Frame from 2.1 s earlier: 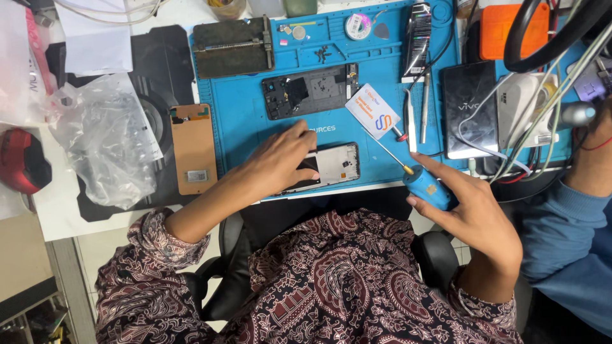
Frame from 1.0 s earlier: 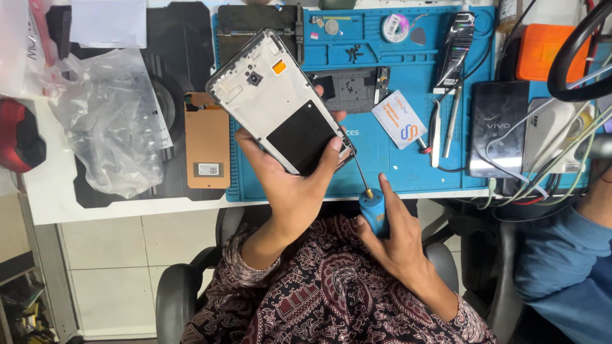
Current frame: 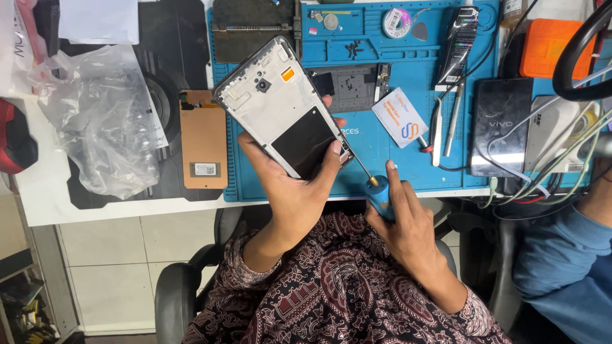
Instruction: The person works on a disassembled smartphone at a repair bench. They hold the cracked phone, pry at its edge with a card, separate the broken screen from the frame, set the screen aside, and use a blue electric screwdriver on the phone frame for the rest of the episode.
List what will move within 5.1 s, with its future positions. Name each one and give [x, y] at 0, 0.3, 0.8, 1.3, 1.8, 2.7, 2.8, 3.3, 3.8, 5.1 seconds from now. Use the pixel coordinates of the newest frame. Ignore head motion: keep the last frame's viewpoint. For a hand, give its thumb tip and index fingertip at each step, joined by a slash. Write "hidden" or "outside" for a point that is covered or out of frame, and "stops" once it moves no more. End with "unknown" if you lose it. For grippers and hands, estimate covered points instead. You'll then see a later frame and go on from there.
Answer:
smartphone frame with silver plate: [282, 110] [286, 112] [300, 116] [284, 114] [298, 123] [294, 123] [297, 125] [297, 128] [285, 125] [284, 127]
left hand: [337, 143]/[279, 112] [339, 145]/[285, 115] [346, 150]/[292, 115] [341, 148]/[271, 107] [349, 156]/[285, 114] [345, 155]/[281, 114] [347, 157]/[284, 117] [346, 158]/[282, 118] [340, 153]/[271, 117] [340, 155]/[268, 117]

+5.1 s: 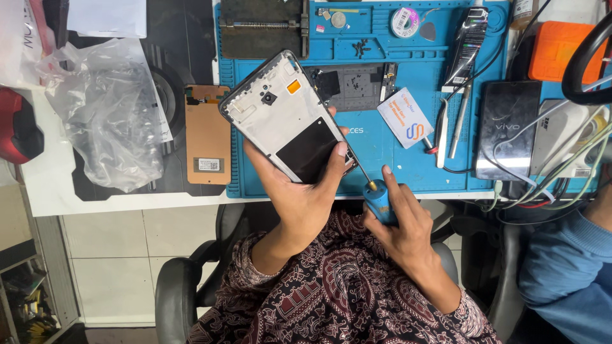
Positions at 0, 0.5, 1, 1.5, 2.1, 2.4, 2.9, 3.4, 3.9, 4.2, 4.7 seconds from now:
smartphone frame with silver plate: [286, 119] [298, 122] [308, 122] [310, 120] [307, 120] [304, 120] [299, 120] [286, 119] [297, 123] [304, 125] [317, 131]
blue electric screwdriver: [377, 195] [378, 187] [379, 178] [376, 172] [372, 177] [369, 175] [378, 174] [373, 186] [372, 180] [374, 176] [380, 170]
left hand: [340, 149]/[270, 109] [345, 150]/[292, 117] [351, 153]/[304, 119] [350, 148]/[303, 120] [349, 147]/[305, 123] [346, 148]/[306, 127] [339, 147]/[298, 122] [332, 144]/[283, 115] [344, 150]/[302, 127] [347, 151]/[308, 129] [355, 157]/[320, 137]
right hand: [367, 206]/[389, 166] [369, 199]/[391, 158] [370, 193]/[396, 147] [367, 188]/[394, 141] [360, 193]/[390, 149] [357, 192]/[388, 145] [366, 190]/[398, 144] [365, 198]/[382, 159] [365, 193]/[387, 151] [366, 189]/[389, 146] [372, 182]/[398, 138]

